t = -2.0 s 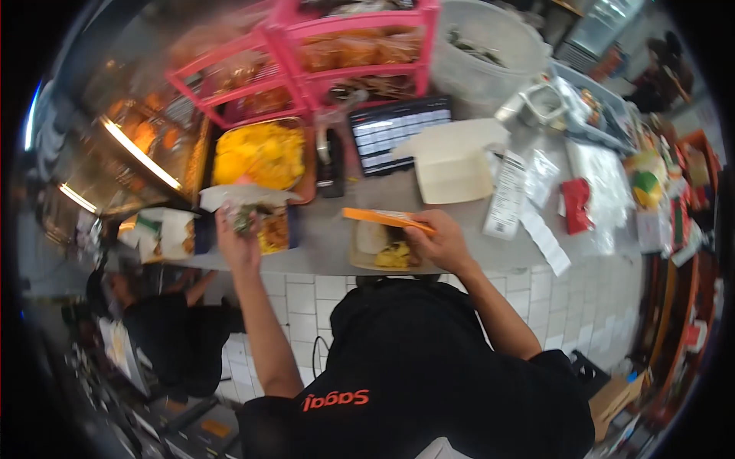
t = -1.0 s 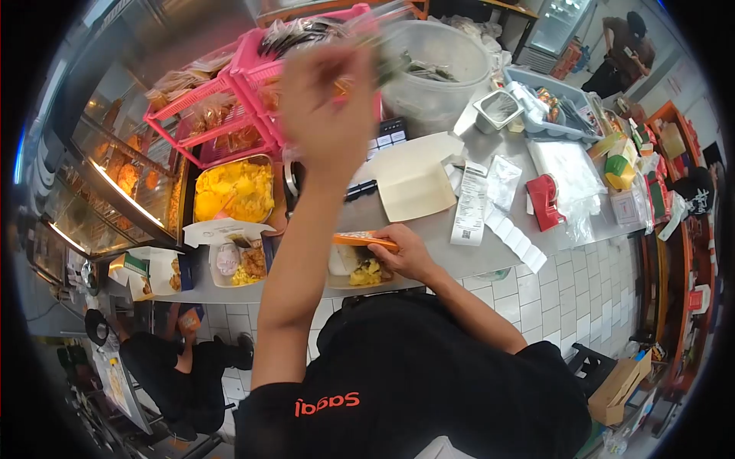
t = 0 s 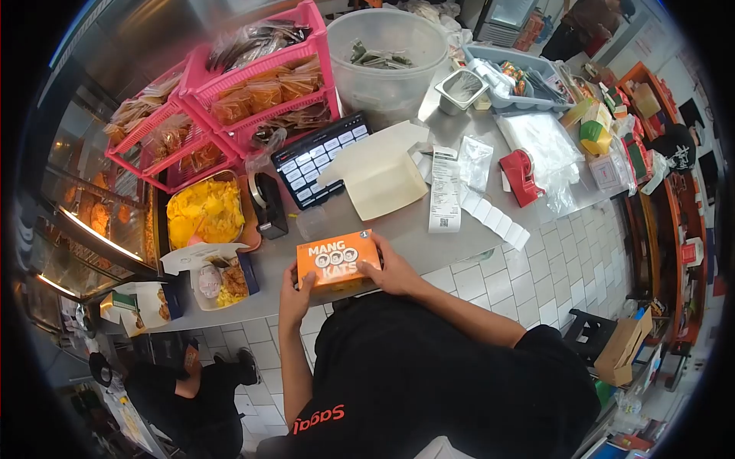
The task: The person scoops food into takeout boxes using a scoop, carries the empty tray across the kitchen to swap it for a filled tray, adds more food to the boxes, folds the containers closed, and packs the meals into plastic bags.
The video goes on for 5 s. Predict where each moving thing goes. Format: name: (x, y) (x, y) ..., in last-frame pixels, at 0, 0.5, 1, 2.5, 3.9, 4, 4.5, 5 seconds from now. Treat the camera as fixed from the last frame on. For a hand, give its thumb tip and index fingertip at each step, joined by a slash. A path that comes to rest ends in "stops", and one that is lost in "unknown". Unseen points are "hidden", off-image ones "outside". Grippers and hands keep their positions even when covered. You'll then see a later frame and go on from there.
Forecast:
orange Mang Katsu takeout box: (339, 260) (334, 263) (337, 263) (339, 267) (359, 256) stops
strip of clear tape: hidden hidden hidden hidden hidden hidden (538, 184) (535, 222)
left hand: (309, 271)/(297, 260) (278, 255)/(295, 255) (291, 263)/(301, 264) (330, 290)/(312, 263) (368, 284)/(365, 247) stops
right hand: (360, 264)/(371, 238) (372, 250)/(378, 251) (375, 242)/(377, 243) (367, 284)/(360, 261) (519, 198)/(520, 197) (541, 183)/(540, 180) (543, 190)/(541, 195) (537, 211)/(534, 211)

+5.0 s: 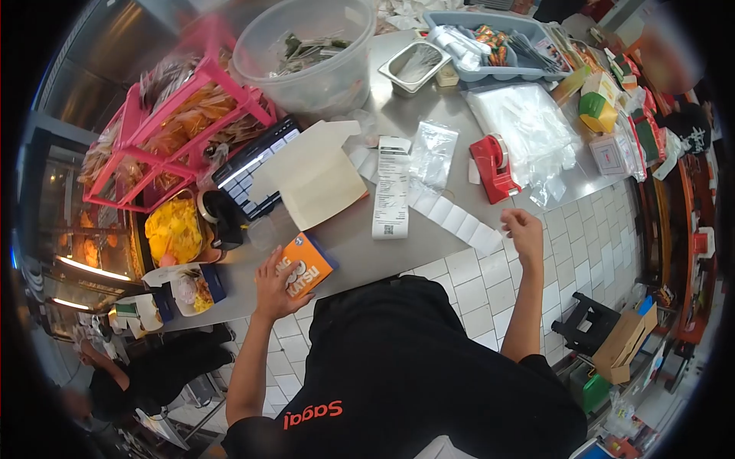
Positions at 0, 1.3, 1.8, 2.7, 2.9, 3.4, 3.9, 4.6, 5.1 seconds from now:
orange Mang Katsu takeout box: (301, 266) (305, 268) (285, 272) (295, 264) stops
orange Mang Katsu takeout box: (193, 288) (193, 288) (193, 288) (216, 293) (225, 289) (232, 284) (225, 283) stops
strip of clear tape: (503, 227) (309, 296) hidden hidden hidden hidden hidden hidden hidden
left hand: (309, 295)/(297, 263) (294, 300)/(291, 293) (255, 285)/(254, 282) (196, 303)/(188, 286) (201, 300)/(182, 289) (191, 305)/(190, 297) (178, 303)/(186, 295) (207, 319)/(188, 290) (210, 318)/(201, 291)
right hand: (504, 214)/(503, 213) (305, 293)/(315, 286) (295, 288)/(281, 266) (214, 316)/(213, 297) (216, 315)/(219, 291) (219, 278)/(231, 270) (210, 276)/(230, 274) (216, 313)/(197, 290) (222, 310)/(203, 289)

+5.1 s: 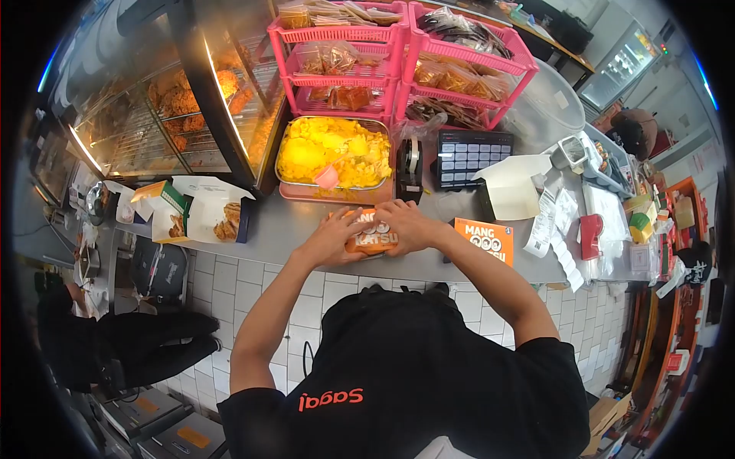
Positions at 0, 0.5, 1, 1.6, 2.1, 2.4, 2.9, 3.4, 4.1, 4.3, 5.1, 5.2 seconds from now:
orange Mang Katsu takeout box: (370, 231) (367, 231) (367, 234) (370, 236) (378, 232) (389, 237) (503, 242) stops
strip of clear tape: hidden hidden hidden hidden hidden hidden (601, 242) (598, 266) (574, 271) (524, 271) (504, 269) (503, 268)
left hand: (361, 260)/(373, 224) (363, 261)/(370, 233) (351, 264)/(357, 238) (349, 264)/(339, 243) (369, 260)/(372, 234) (392, 266)/(390, 241) (507, 264)/(514, 242) (505, 264)/(512, 242) (504, 265)/(516, 244) (500, 264)/(518, 241) (495, 265)/(504, 260) (496, 265)/(504, 260)
right hand: (394, 256)/(378, 224) (388, 253)/(381, 238) (396, 255)/(387, 238) (407, 258)/(404, 244) (413, 266)/(407, 240) (518, 262)/(511, 257) (603, 245)/(599, 251) (603, 259)/(598, 260) (578, 269)/(573, 265) (530, 269)/(523, 268) (508, 267)/(518, 267) (506, 267)/(517, 269)

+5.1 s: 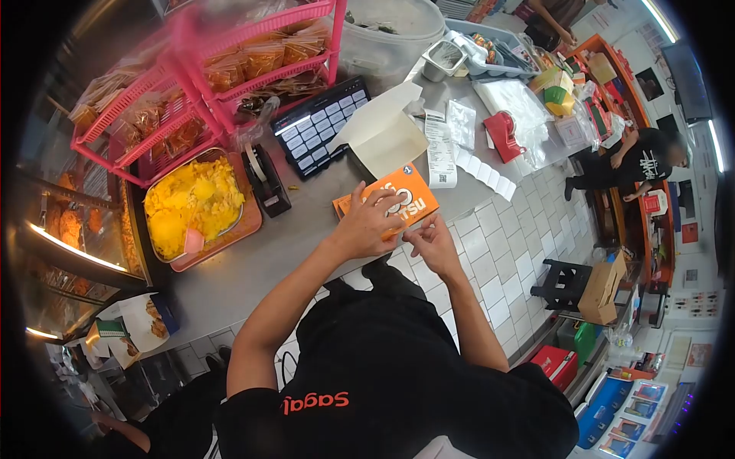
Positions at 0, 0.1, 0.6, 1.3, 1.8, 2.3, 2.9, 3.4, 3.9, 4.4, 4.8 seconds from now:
clear plastic carrier bag: hidden hidden hidden (524, 115) (521, 116) (591, 90) (579, 112) (571, 133) (547, 131) (435, 174) (401, 202)
left hand: (392, 238)/(399, 229) (393, 237)/(398, 230) (409, 230)/(407, 217) (615, 181)/(616, 163) (645, 153)/(640, 135) (584, 142)/(582, 128) (560, 123)/(556, 111) (550, 157)/(551, 157) (515, 133)/(514, 134) (448, 190)/(433, 185) (348, 216)/(327, 227)
right hand: (409, 232)/(422, 225) (408, 231)/(423, 226) (411, 230)/(420, 228) (527, 116)/(529, 112) (526, 117)/(528, 113) (598, 68)/(599, 72) (602, 99)/(595, 94) (595, 105)/(591, 106) (568, 103)/(569, 105) (468, 208)/(467, 194) (469, 200)/(477, 198)

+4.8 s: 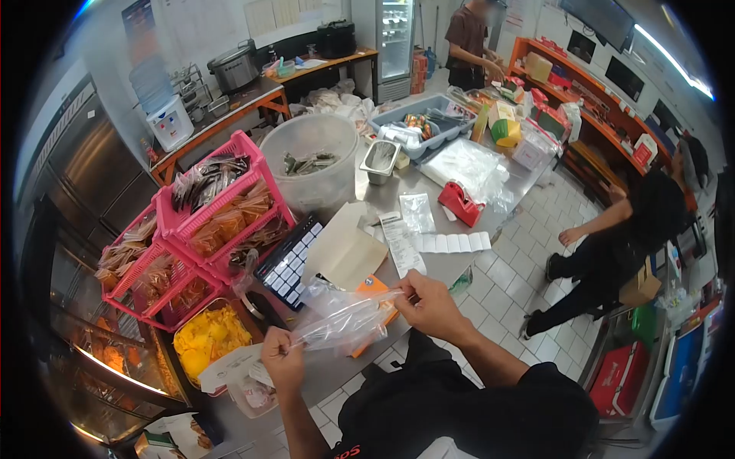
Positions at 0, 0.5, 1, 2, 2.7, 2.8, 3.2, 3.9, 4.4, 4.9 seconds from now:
clear plastic carrier bag: (342, 318) (316, 329) (332, 355) (411, 375) (410, 344) (411, 336) (355, 340) (310, 389) (292, 352) (302, 387)
left hand: (311, 337)/(298, 348) (272, 348)/(267, 353) (317, 380)/(312, 383) (325, 413)/(327, 419) (342, 361)/(338, 355) (320, 361)/(319, 359) (294, 365)/(266, 358) (248, 409)/(249, 398) (282, 397)/(268, 384) (285, 420)/(253, 409)
right hand: (396, 297)/(404, 293) (369, 316)/(379, 309) (367, 358)/(375, 357) (476, 340)/(487, 345) (476, 345)/(478, 341) (491, 316)/(497, 313) (417, 298)/(430, 292) (349, 338)/(327, 313) (336, 329)/(324, 304) (384, 324)/(329, 309)

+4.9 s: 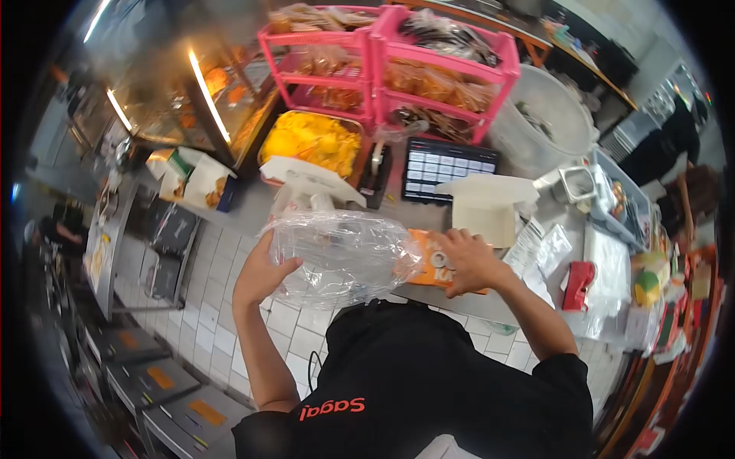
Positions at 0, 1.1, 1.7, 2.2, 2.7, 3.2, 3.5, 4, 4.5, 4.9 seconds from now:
orange Mang Katsu takeout box: hidden (379, 259) (379, 259) (429, 261) (268, 252) (351, 199) (500, 130) (564, 252) (501, 253) (523, 247)
orange Mang Katsu takeout box: (436, 259) (348, 268) (360, 262) (348, 261) hidden hidden hidden hidden hidden hidden
clear plastic carrier bag: (342, 257) (327, 276) (327, 266) (330, 263) (305, 254) (365, 249) (410, 234) (481, 254) (451, 259) (475, 254)
left hand: (296, 263)/(284, 227) (299, 290)/(297, 248) (289, 269)/(295, 226) (278, 256)/(266, 230) (256, 253)/(254, 215) (238, 251)/(275, 192) (294, 220)/(333, 161) (462, 227)/(433, 187) (432, 208)/(410, 190) (473, 196)/(446, 183)
right hand: (452, 292)/(435, 233) (358, 285)/(323, 242) (380, 280)/(361, 232) (455, 290)/(448, 228) (354, 294)/(328, 229) (441, 303)/(453, 274) (476, 270)/(489, 253) (647, 229)/(646, 231) (634, 224)/(639, 222) (605, 200)/(608, 193)

